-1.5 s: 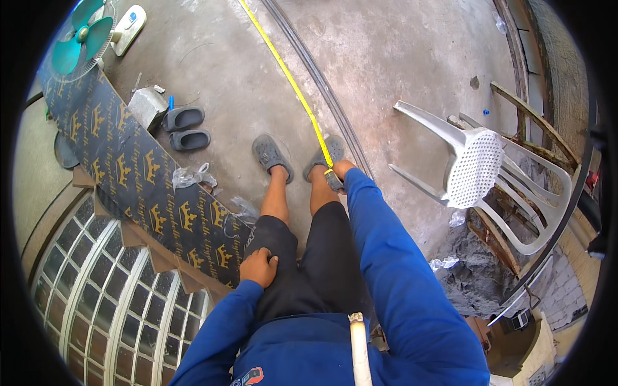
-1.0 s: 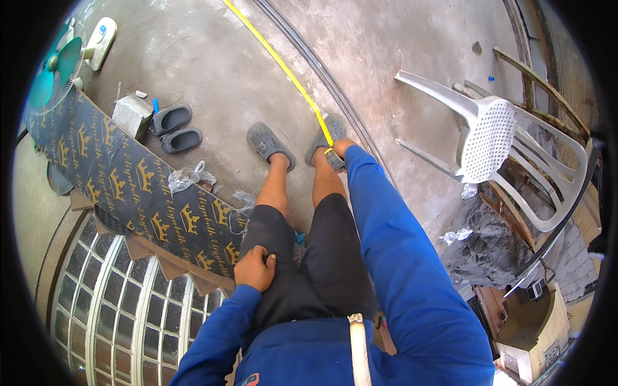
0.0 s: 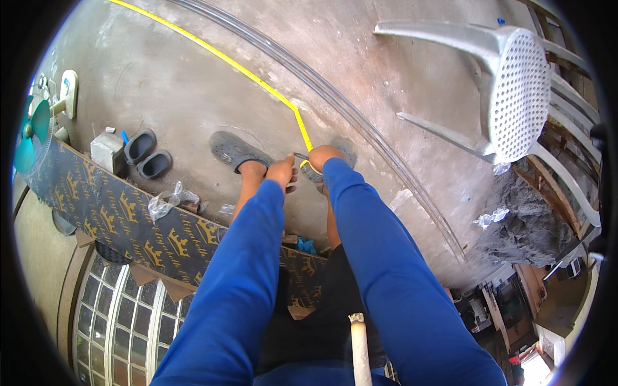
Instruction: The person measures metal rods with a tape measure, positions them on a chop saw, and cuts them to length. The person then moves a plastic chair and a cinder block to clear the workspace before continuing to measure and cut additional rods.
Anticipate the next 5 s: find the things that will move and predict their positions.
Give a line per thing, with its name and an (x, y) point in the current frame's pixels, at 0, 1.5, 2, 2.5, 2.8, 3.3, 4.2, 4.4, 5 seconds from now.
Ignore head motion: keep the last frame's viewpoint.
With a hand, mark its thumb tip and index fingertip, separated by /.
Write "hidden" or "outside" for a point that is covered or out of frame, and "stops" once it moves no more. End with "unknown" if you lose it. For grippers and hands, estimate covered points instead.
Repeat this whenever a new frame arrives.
yellow tape measure: (311, 171) (426, 353) (417, 327) (404, 288) (402, 275) (395, 261) (406, 262) (407, 267) (412, 275)
left hand: (291, 157)/(295, 164) (317, 151)/(315, 164) (242, 237)/(236, 244) (266, 278)/(256, 278) (301, 295)/(283, 288) (323, 310)/(305, 301) (322, 308)/(303, 296) (320, 308)/(300, 296) (315, 308)/(297, 295)
right hand: (312, 156)/(315, 161) (430, 343)/(427, 346) (419, 317)/(420, 318) (412, 280)/(411, 277) (412, 268)/(409, 262) (405, 254)/(403, 250) (413, 254)/(413, 252) (415, 259)/(414, 256) (422, 267)/(420, 263)

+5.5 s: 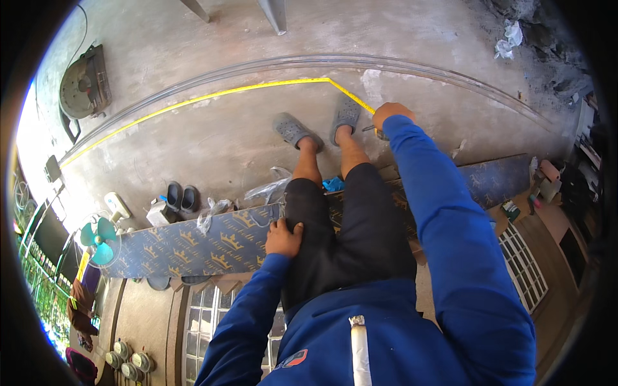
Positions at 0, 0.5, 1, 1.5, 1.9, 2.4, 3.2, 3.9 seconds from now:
yellow tape measure: (380, 133) (380, 129) (392, 120) (398, 111) (398, 111) (405, 110) (427, 84) (423, 90)
left hand: (300, 225)/(283, 221) (309, 219)/(288, 211) (354, 217)/(332, 218) (387, 209)/(365, 209) (371, 210)/(350, 212) (403, 215)/(393, 216) (349, 111)/(346, 115) (346, 102)/(341, 107)
right hand: (382, 116)/(385, 116) (383, 114)/(385, 113) (393, 105)/(393, 105) (398, 99)/(398, 100) (399, 99)/(399, 99) (402, 97)/(403, 97) (417, 77)/(421, 77) (414, 80)/(416, 80)

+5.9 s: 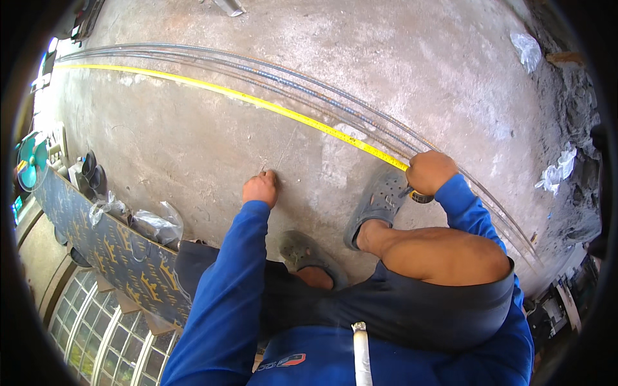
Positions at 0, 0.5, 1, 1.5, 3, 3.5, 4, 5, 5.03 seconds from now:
yellow tape measure: (420, 196) (418, 193) (419, 192) (418, 191) (420, 190) (420, 187) (423, 189) (509, 342) (511, 341)
small white chalk piece: (264, 173) (275, 137) hidden hidden hidden hidden (229, 187) hidden hidden
left hand: (269, 181)/(268, 181) (282, 146)/(279, 146) (295, 122)/(291, 120) (290, 126)/(284, 127) (270, 181)/(266, 184) (262, 207)/(258, 207) (233, 187)/(232, 190) outside/(217, 381) outside/(218, 382)
right hand: (415, 173)/(420, 173) (413, 170)/(419, 171) (413, 168)/(419, 170) (413, 168)/(418, 169) (414, 166)/(418, 166) (413, 162)/(420, 166) (408, 165)/(416, 167) (502, 345)/(508, 331) (505, 343)/(510, 329)

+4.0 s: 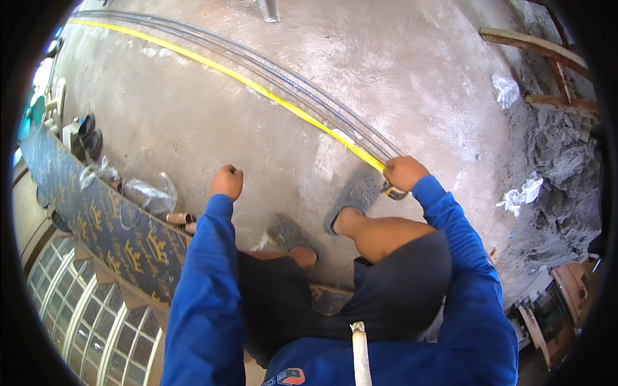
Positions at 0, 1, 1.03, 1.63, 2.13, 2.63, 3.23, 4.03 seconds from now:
yellow tape measure: (394, 191) (464, 322) (467, 322) (499, 317) (510, 310) (506, 318) (509, 344) (576, 220)
small white chalk piece: (233, 170) hidden hidden hidden hidden hidden (592, 194) hidden
left hand: (238, 170)/(234, 173) (206, 359)/(202, 350) (208, 362)/(204, 351) outside/(277, 372) (312, 385)/(297, 374) (289, 365)/(278, 353) (593, 217)/(579, 190) unknown
right hand: (385, 171)/(390, 173) (458, 322)/(462, 312) (461, 321)/(464, 311) (491, 320)/(490, 315) (501, 310)/(499, 308) (503, 314)/(496, 311) (515, 331)/(509, 329) (575, 217)/(569, 214)

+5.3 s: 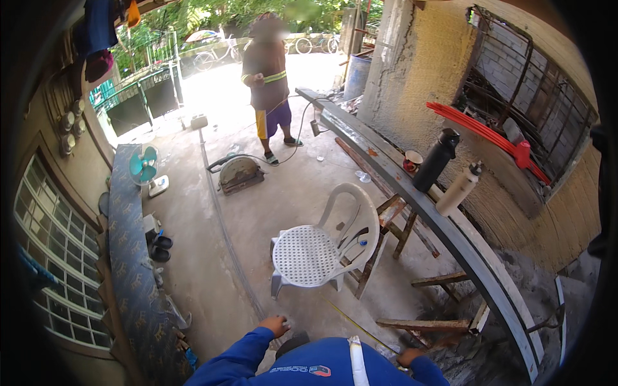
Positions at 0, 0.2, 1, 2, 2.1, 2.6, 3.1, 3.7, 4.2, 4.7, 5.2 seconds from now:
yellow tape measure: (402, 364) (384, 341) (390, 306) (407, 247) (402, 249) (451, 243) (465, 230) stops
white plastic chair: (309, 255) (309, 255) (309, 255) (309, 255) (309, 255) (309, 255) (309, 255) (307, 256) (290, 257) (270, 308) outside
small white chalk piece: (285, 322) hidden hidden (320, 318) hidden hidden hidden hidden hidden hidden hidden
left hand: (290, 327)/(284, 321) (316, 321)/(315, 308) (370, 293)/(367, 285) (330, 321)/(315, 312) (321, 330)/(306, 323) (289, 360)/(276, 361) (322, 323)/(309, 320) (285, 355)/(274, 358) (306, 385)/outside outside outside
right hand: (396, 360)/(401, 360) (376, 339)/(379, 338) (379, 301)/(378, 302) (411, 236)/(407, 239) (407, 237)/(401, 241) (455, 238)/(455, 239) (464, 229)/(471, 225) (361, 237)/(360, 236) (325, 230)/(322, 238) (280, 286)/(281, 289) outside

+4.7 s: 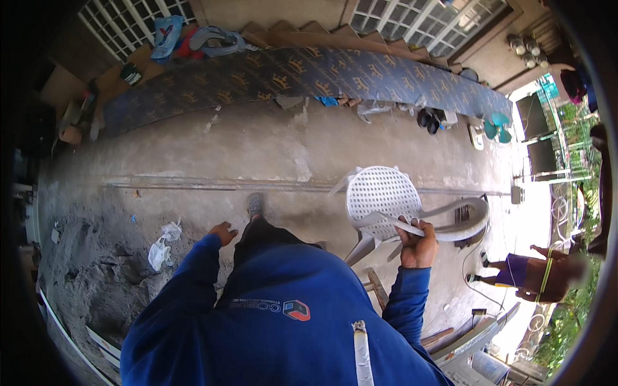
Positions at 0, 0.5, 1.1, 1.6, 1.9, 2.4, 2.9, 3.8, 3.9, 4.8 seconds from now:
white plastic chair: (384, 201) (217, 109) (159, 106) (184, 102) (184, 102) hidden hidden hidden hidden hidden
black power cord of the chop saw: (473, 288) (473, 288) (473, 288) (473, 288) (473, 288) (473, 288) (473, 288) (476, 305) (478, 306) (503, 298)
left hand: (237, 232)/(228, 226) (188, 210)/(184, 210) (184, 257)/(180, 259) (194, 162)/(194, 156) (264, 143)/(261, 143) (358, 113)/(355, 109) (467, 143)/(464, 139) (504, 243)/(503, 240) (513, 266)/(511, 264) (540, 295)/(538, 292)
right hand: (424, 223)/(417, 222) (225, 110)/(228, 112) (175, 122)/(179, 117) (360, 224)/(362, 225) (365, 238)/(364, 239) (390, 243)/(388, 246) (422, 268)/(418, 267) (503, 321)/(496, 320) (504, 320)/(499, 318) (516, 324)/(519, 319)

